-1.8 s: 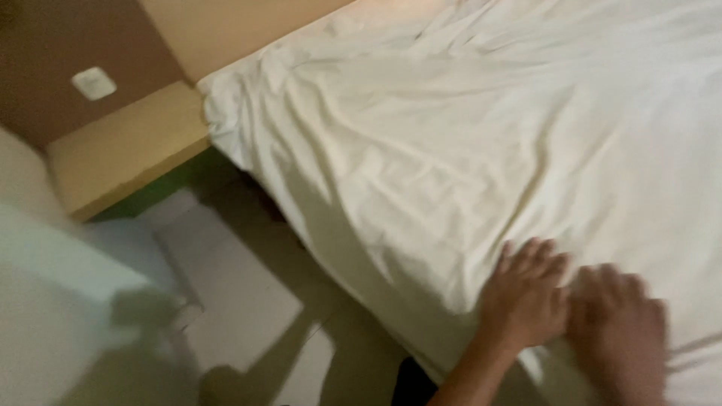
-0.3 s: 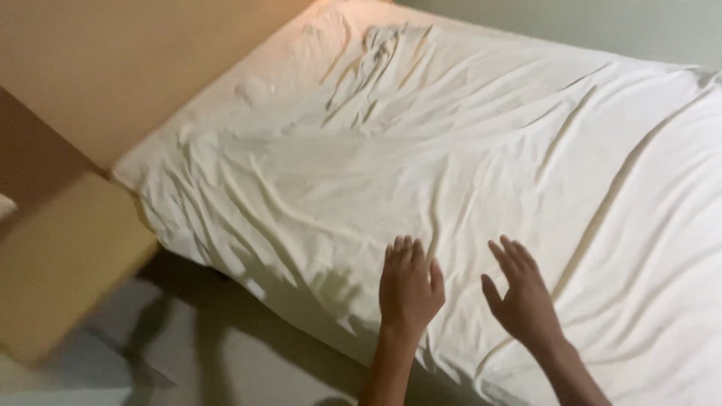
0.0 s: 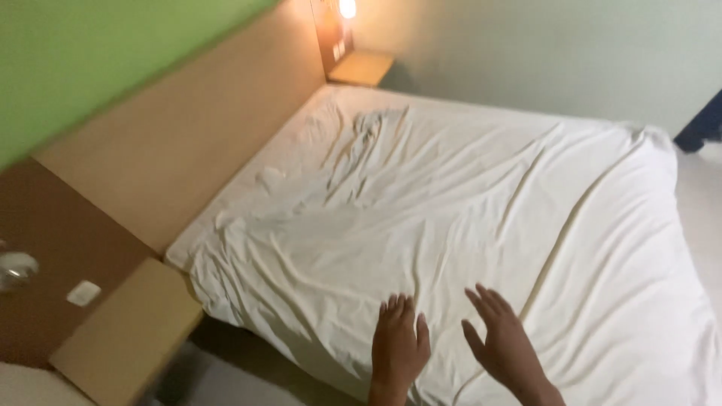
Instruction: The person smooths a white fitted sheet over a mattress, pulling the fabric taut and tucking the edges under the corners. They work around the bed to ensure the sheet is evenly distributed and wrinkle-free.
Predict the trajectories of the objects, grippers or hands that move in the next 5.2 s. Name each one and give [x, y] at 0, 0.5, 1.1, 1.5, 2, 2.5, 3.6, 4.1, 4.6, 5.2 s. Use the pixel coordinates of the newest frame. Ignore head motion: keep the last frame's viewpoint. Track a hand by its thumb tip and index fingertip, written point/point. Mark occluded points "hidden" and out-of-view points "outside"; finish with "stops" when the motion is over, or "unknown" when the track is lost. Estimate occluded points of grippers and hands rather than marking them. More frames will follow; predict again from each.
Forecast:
left hand: [420, 312]/[407, 294] [424, 324]/[410, 291] [449, 338]/[448, 297] [529, 350]/[529, 307] [609, 366]/[614, 330] [627, 377]/[614, 330] outside/[588, 373] outside/[589, 401] outside outside
right hand: [464, 318]/[468, 284] [466, 325]/[480, 286] [503, 376]/[543, 336] [587, 396]/[631, 360] outside/[687, 364] outside/[710, 359] [691, 383]/[659, 342] [669, 393]/[636, 351] outside outside

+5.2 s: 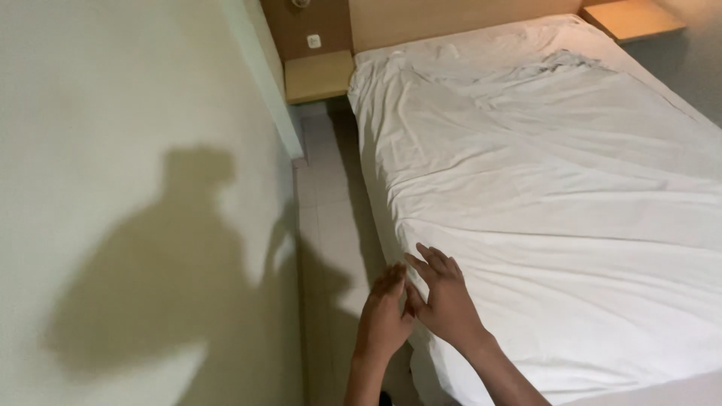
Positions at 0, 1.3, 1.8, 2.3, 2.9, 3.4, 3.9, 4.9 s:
left hand: [409, 296]/[402, 265] [481, 364]/[468, 324] [540, 394]/[530, 351] [582, 404]/[572, 360] [599, 377]/[586, 336] [671, 370]/[653, 329] [694, 372]/[680, 330] outside/[716, 332]
right hand: [412, 288]/[408, 255] [515, 375]/[516, 336] outside/[575, 368] outside/[614, 377] [654, 394]/[655, 354] outside/[721, 335] outside outside

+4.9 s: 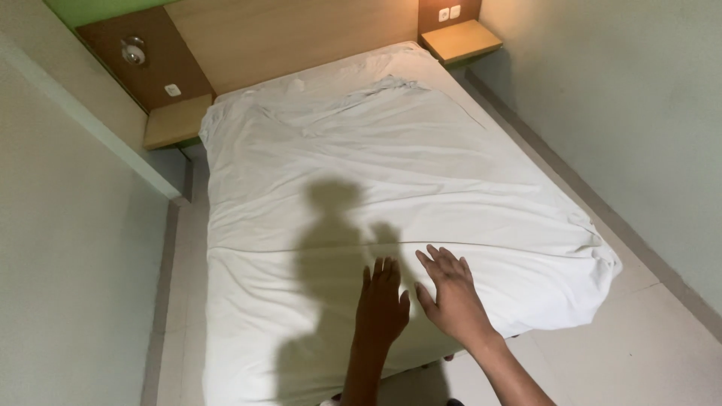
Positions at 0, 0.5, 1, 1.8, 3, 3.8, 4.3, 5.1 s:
left hand: [405, 293]/[393, 261] [413, 290]/[402, 259] [423, 276]/[412, 248] [471, 266]/[471, 256] [513, 227]/[503, 202] [582, 172]/[568, 153] [591, 151]/[579, 130] [629, 147]/[614, 127]
right hand: [418, 287]/[418, 252] [433, 278]/[432, 246] [453, 270]/[450, 241] [513, 240]/[523, 229] [555, 213]/[551, 185] [614, 159]/[612, 133] [615, 149]/[613, 125] [650, 135]/[643, 114]

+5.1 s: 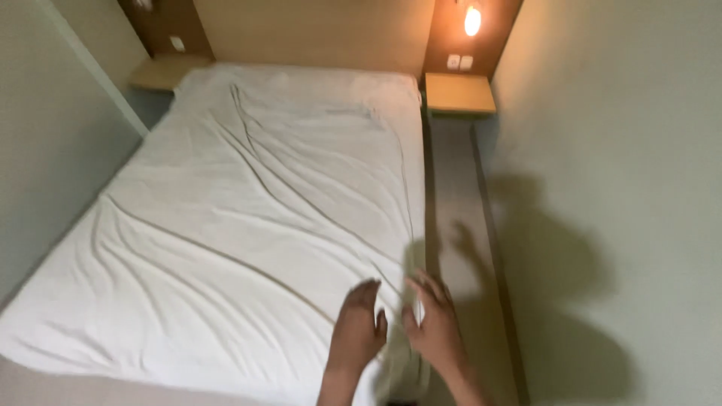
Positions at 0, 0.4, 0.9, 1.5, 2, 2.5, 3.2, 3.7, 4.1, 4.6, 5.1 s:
left hand: [378, 315]/[376, 283] [395, 332]/[389, 298] [409, 344]/[400, 309] [459, 344]/[437, 310] [473, 344]/[449, 308] [475, 327]/[450, 296] [510, 296]/[476, 276] [505, 282]/[471, 262] [490, 255]/[459, 241] [493, 245]/[462, 232] [493, 238]/[463, 226]
right hand: [406, 311]/[409, 282] [406, 325]/[405, 294] [422, 332]/[419, 303] [477, 316]/[470, 287] [489, 326]/[479, 292] [498, 303]/[492, 270] [524, 268]/[510, 241] [521, 260]/[504, 234] [507, 230]/[494, 208] [506, 218]/[493, 198] [502, 216]/[488, 195]

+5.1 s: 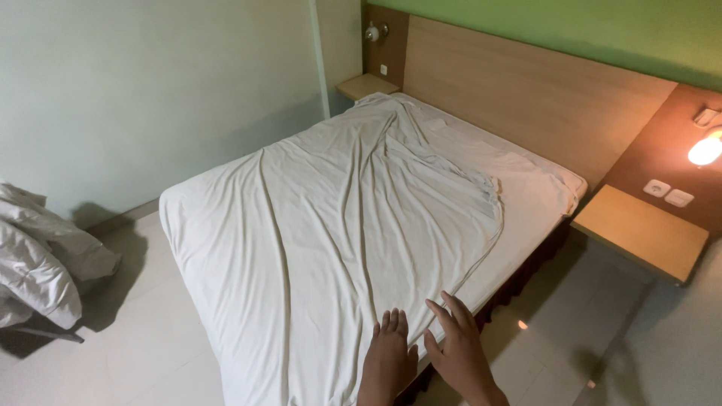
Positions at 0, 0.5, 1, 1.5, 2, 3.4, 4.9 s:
left hand: [414, 348]/[398, 313] [433, 335]/[413, 303] [444, 318]/[424, 287] [444, 301]/[426, 272] [462, 278]/[440, 253] [490, 243]/[468, 223] [512, 222]/[489, 208]
right hand: [426, 332]/[430, 301] [447, 313]/[446, 283] [455, 300]/[454, 269] [458, 281]/[459, 254] [474, 260]/[473, 234] [499, 223]/[494, 200] [523, 199]/[515, 181]

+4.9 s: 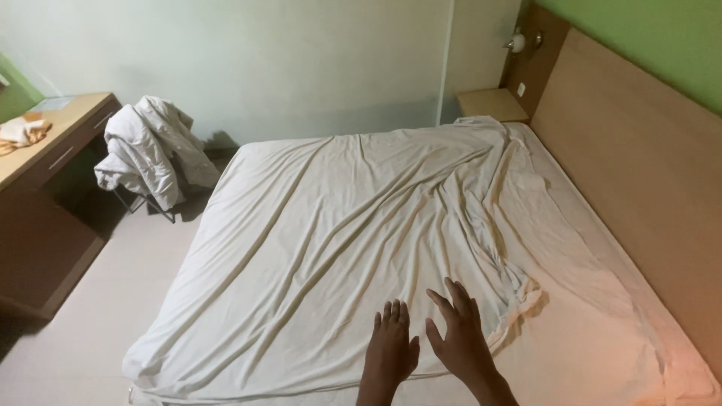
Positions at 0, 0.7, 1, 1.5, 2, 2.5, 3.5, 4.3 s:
left hand: [415, 339]/[400, 302] [445, 334]/[425, 300] [446, 338]/[426, 303] [445, 339]/[426, 308] [449, 341]/[428, 310] [454, 342]/[434, 312] [434, 334]/[422, 312] [399, 341]/[389, 325]
right hand: [428, 320]/[430, 289] [459, 312]/[457, 282] [460, 317]/[459, 287] [466, 319]/[466, 289] [472, 321]/[470, 291] [477, 315]/[476, 287] [449, 322]/[448, 297] [407, 341]/[407, 324]

